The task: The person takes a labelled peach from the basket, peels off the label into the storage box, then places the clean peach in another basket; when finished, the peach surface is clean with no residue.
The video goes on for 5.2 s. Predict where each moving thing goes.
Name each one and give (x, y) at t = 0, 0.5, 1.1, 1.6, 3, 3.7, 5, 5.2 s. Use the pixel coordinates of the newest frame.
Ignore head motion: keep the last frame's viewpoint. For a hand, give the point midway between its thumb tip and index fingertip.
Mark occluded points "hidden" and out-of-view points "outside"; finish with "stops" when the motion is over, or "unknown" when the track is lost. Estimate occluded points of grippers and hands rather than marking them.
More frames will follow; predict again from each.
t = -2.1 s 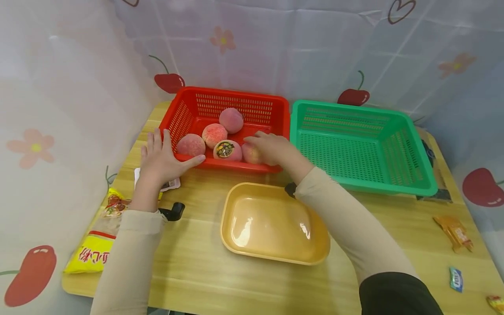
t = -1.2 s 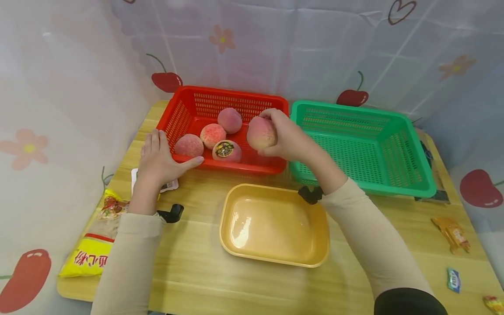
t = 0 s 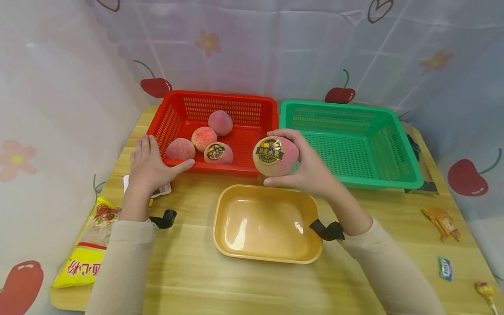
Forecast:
pink and yellow peach: (276, 157) (285, 162) (295, 167) (300, 166) (310, 171) (324, 174) (355, 170) (362, 165)
round black and gold label: (269, 152) (279, 161) (283, 171) (284, 172) (270, 188) (263, 228) (260, 224) (260, 224)
left hand: (174, 146) (210, 141) (282, 171) (285, 173) (270, 188) (268, 225) (273, 190) (279, 170)
right hand: (269, 158) (277, 162) (280, 172) (282, 173) (298, 178) (312, 182) (335, 178) (344, 172)

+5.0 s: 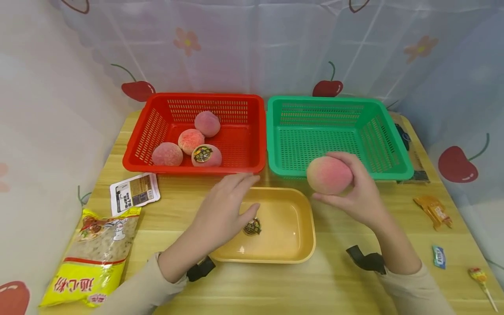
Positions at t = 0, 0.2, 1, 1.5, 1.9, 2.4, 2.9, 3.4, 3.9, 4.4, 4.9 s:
pink and yellow peach: (329, 175) (337, 169) (352, 131) (344, 131) (343, 133) (340, 132) (338, 135) (312, 136) stops
left hand: (261, 191) (265, 170) (284, 155) unknown
right hand: (324, 175) (332, 169) (356, 126) (349, 127) (349, 128) (348, 126) (346, 119) (317, 116) (261, 130) (219, 145) (209, 151)

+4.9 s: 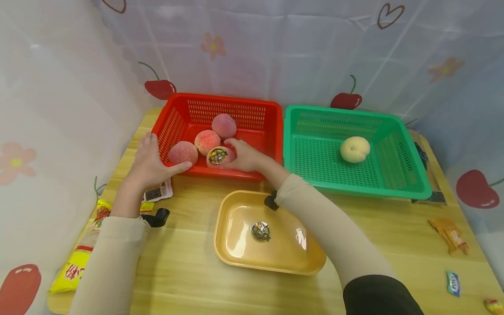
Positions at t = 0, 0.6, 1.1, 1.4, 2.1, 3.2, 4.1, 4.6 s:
pink and yellow peach: (220, 157) (224, 157) (229, 143) (237, 141) (269, 149) (278, 157) (278, 159) (277, 161)
round black and gold label: (218, 156) (218, 155) (223, 145) (230, 142) (264, 152) (280, 164) (279, 167) (277, 168)
right hand: (224, 153) (223, 156) (229, 144) (232, 140) (260, 149) (268, 158) stops

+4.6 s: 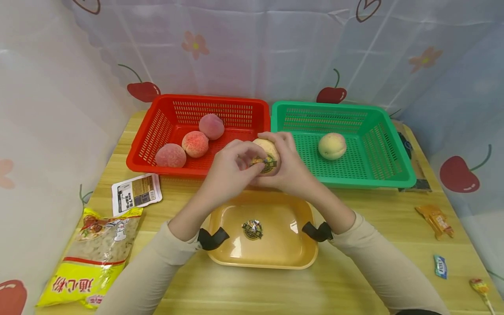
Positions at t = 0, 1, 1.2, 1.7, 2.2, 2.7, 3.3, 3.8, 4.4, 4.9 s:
pink and yellow peach: (265, 157) (298, 162) (304, 165) (320, 165) (340, 164) (368, 149) (360, 156) (360, 157) (363, 154) (363, 154)
round black and gold label: (265, 164) (254, 210) (247, 223) (246, 235) (244, 238) stops
left hand: (266, 163) (258, 211) (256, 225) (250, 236) (262, 204) (283, 161) (287, 161) unknown
right hand: (256, 158) (289, 161) (295, 164) (311, 165) (341, 161) (367, 144) (360, 149) (363, 147) (363, 136) (317, 133)

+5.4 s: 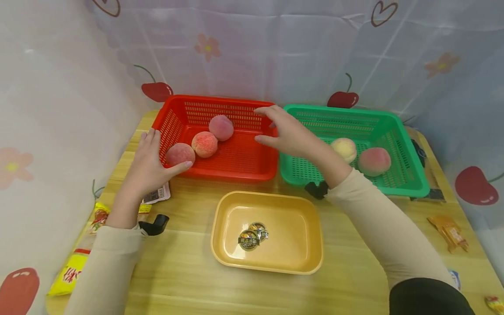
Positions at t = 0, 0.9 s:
right hand: (257, 126) (219, 123)

